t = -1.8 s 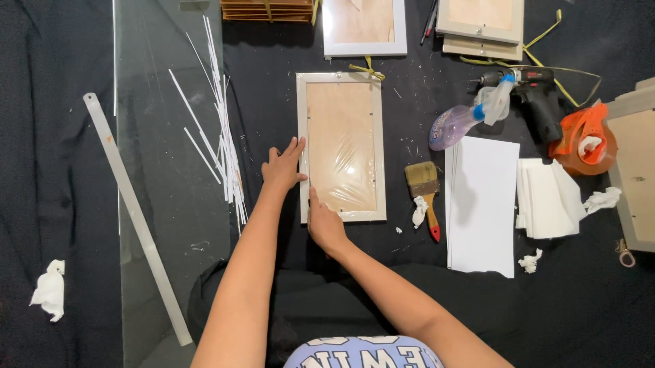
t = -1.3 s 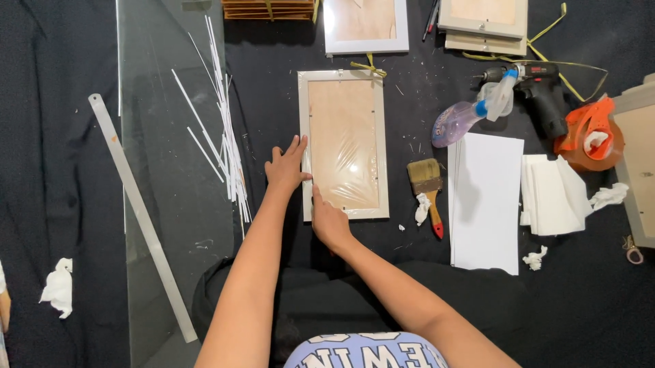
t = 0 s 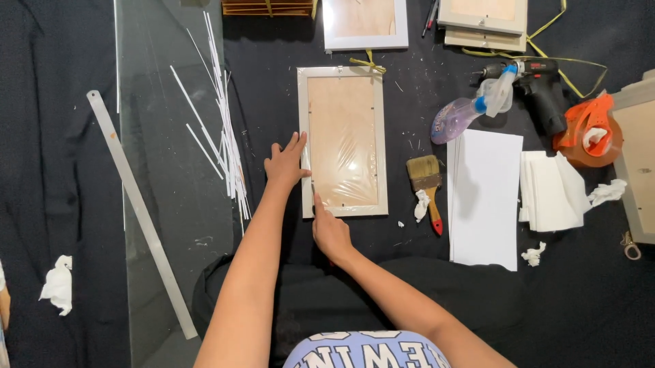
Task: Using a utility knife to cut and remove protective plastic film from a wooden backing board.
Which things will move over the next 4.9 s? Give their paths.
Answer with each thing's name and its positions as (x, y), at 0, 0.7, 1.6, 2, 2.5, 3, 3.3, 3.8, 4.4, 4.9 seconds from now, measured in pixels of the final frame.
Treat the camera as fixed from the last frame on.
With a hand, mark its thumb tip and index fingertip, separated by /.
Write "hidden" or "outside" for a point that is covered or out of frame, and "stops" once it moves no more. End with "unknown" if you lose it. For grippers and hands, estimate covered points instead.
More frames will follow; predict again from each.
red utility knife: hidden (335, 273) (339, 258) (393, 182) (397, 180) (391, 168) (391, 167) (392, 166) (390, 166) (401, 166)
clear plastic film: (343, 143) (343, 143) (343, 143) (343, 143) (343, 121) (345, 94) (325, 80) (337, 50) (312, 62) (312, 62)
left hand: (310, 173)/(303, 134) (310, 174)/(303, 134) (319, 189)/(303, 135) (320, 165)/(302, 134) (340, 173)/(356, 147) (325, 112)/(323, 113) (290, 94)/(287, 98) (292, 56)/(319, 27) (312, 119)/(314, 110) (315, 117)/(314, 102)
right hand: (318, 221)/(317, 195) (319, 233)/(318, 210) (319, 233)/(318, 214) (389, 179)/(392, 167) (388, 173)/(393, 170) (375, 172)/(394, 169) (376, 170)/(396, 168) (377, 170)/(393, 171) (375, 170)/(393, 168) (398, 155)/(396, 175)

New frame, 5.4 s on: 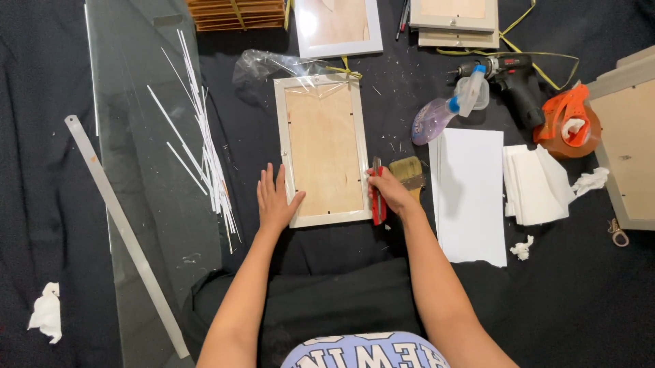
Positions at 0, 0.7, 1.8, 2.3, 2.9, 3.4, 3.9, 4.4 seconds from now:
red utility knife: (378, 191) (373, 176) (342, 201) (343, 205) (343, 210) (339, 202) (335, 214) (337, 216)
left hand: (304, 192)/(282, 165) (306, 195)/(282, 166) (318, 215)/(299, 171) stops
right hand: (369, 181)/(367, 176) (371, 162)/(367, 164) (345, 211)/(347, 199) (347, 210)/(350, 202) (352, 216)/(349, 207) (346, 209)/(339, 200) (347, 220)/(345, 215) (353, 225)/(348, 219)

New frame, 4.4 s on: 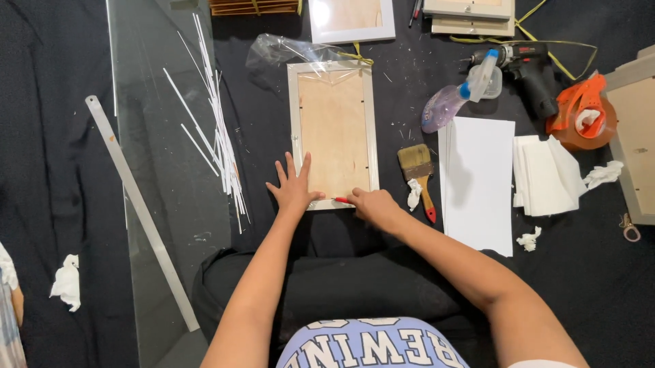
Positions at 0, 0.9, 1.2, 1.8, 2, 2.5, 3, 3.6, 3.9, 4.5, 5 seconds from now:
red utility knife: (344, 200) (358, 184) (360, 195) (355, 192) (350, 191) (350, 186) (378, 188) (386, 180) (364, 145) (355, 120) (354, 123)
right hand: (359, 210)/(355, 203) (356, 191)/(361, 180) (350, 200)/(367, 180) (346, 189)/(367, 175) (345, 186)/(366, 176) (347, 176)/(363, 172) (376, 176)/(371, 179) (384, 169)/(377, 171) (356, 145)/(368, 128) (348, 122)/(363, 109) (351, 114)/(362, 108)

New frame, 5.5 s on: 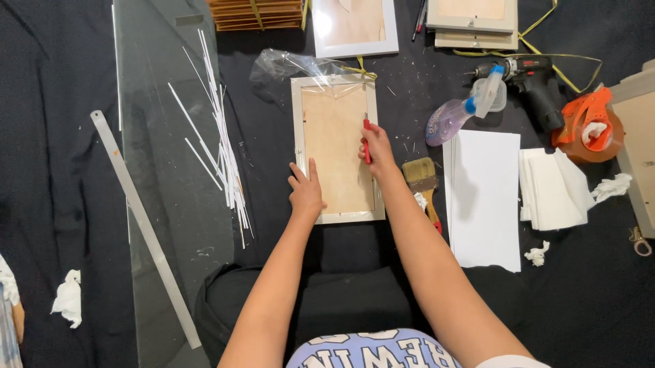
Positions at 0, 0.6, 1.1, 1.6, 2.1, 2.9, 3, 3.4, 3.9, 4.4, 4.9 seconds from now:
red utility knife: (366, 140) (382, 134) (387, 134) (347, 101) (344, 98) (358, 69) (359, 69) (358, 71) (358, 70) (333, 126) (321, 122)
clear plastic film: (299, 71) (299, 71) (299, 71) (299, 71) (299, 71) (303, 42) (304, 40) (300, 43) (301, 44) (294, 47) (294, 47)
right hand: (362, 128)/(370, 124) (379, 123)/(374, 128) (381, 124)/(378, 131) (347, 111)/(348, 95) (344, 105)/(344, 91) (359, 72)/(351, 71) (358, 70)/(354, 69) (353, 69)/(358, 74) (350, 66)/(359, 67) (337, 132)/(334, 124) (329, 128)/(318, 116)

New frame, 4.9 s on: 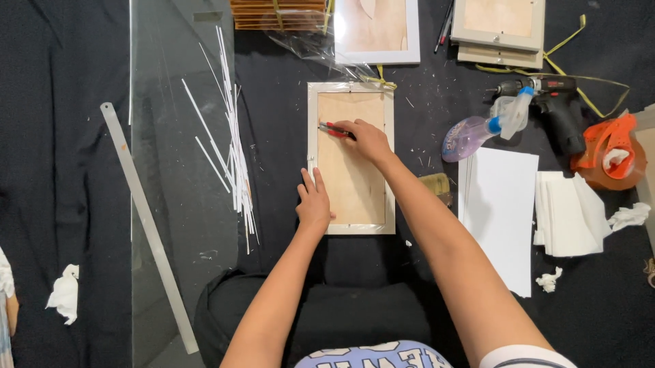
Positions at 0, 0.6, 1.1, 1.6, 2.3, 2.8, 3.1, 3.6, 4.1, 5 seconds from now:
red utility knife: (337, 131) (332, 131) (326, 132) (319, 134) (336, 158) (348, 174) (345, 198) (342, 200) (340, 202) (321, 214)
left hand: (335, 216)/(315, 171) (335, 215)/(316, 171) (335, 216)/(316, 171) (334, 215)/(315, 170) (338, 214)/(318, 177) (309, 203)/(310, 171) (312, 210)/(309, 168) stops
right hand: (344, 138)/(334, 125) (336, 143)/(331, 122) (328, 145)/(331, 136) (319, 143)/(320, 137) (284, 150)/(298, 135) (355, 179)/(358, 171) (348, 205)/(351, 195) (349, 204)/(348, 194) (345, 209)/(345, 198) (307, 227)/(310, 208)

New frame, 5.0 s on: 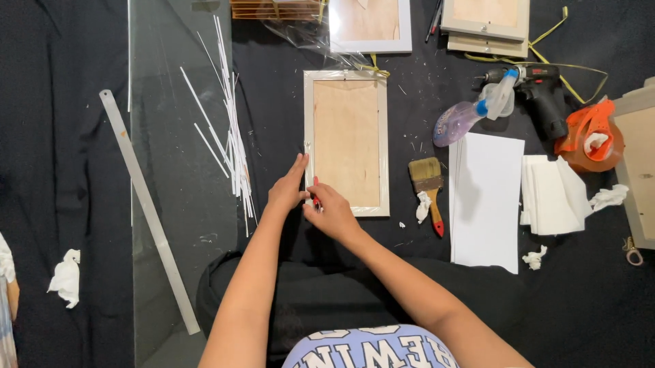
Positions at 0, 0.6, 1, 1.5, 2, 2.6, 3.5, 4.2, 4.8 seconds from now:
red utility knife: (316, 194) (301, 189) (335, 174) (397, 183) (396, 176) (385, 183) (392, 179) (398, 189) (392, 172)
left hand: (308, 196)/(306, 156) (299, 178)/(302, 158) (312, 199)/(305, 157) (313, 197)/(304, 154) (313, 197)/(306, 156) (314, 197)/(306, 155) (347, 212)/(326, 167) (370, 212)/(391, 184) (367, 204)/(375, 188)
right hand: (303, 208)/(306, 189) (286, 206)/(290, 197) (329, 183)/(326, 169) (394, 200)/(390, 182) (394, 183)/(394, 179) (384, 193)/(388, 174) (400, 186)/(396, 174) (396, 180)/(394, 173) (397, 178)/(395, 165)

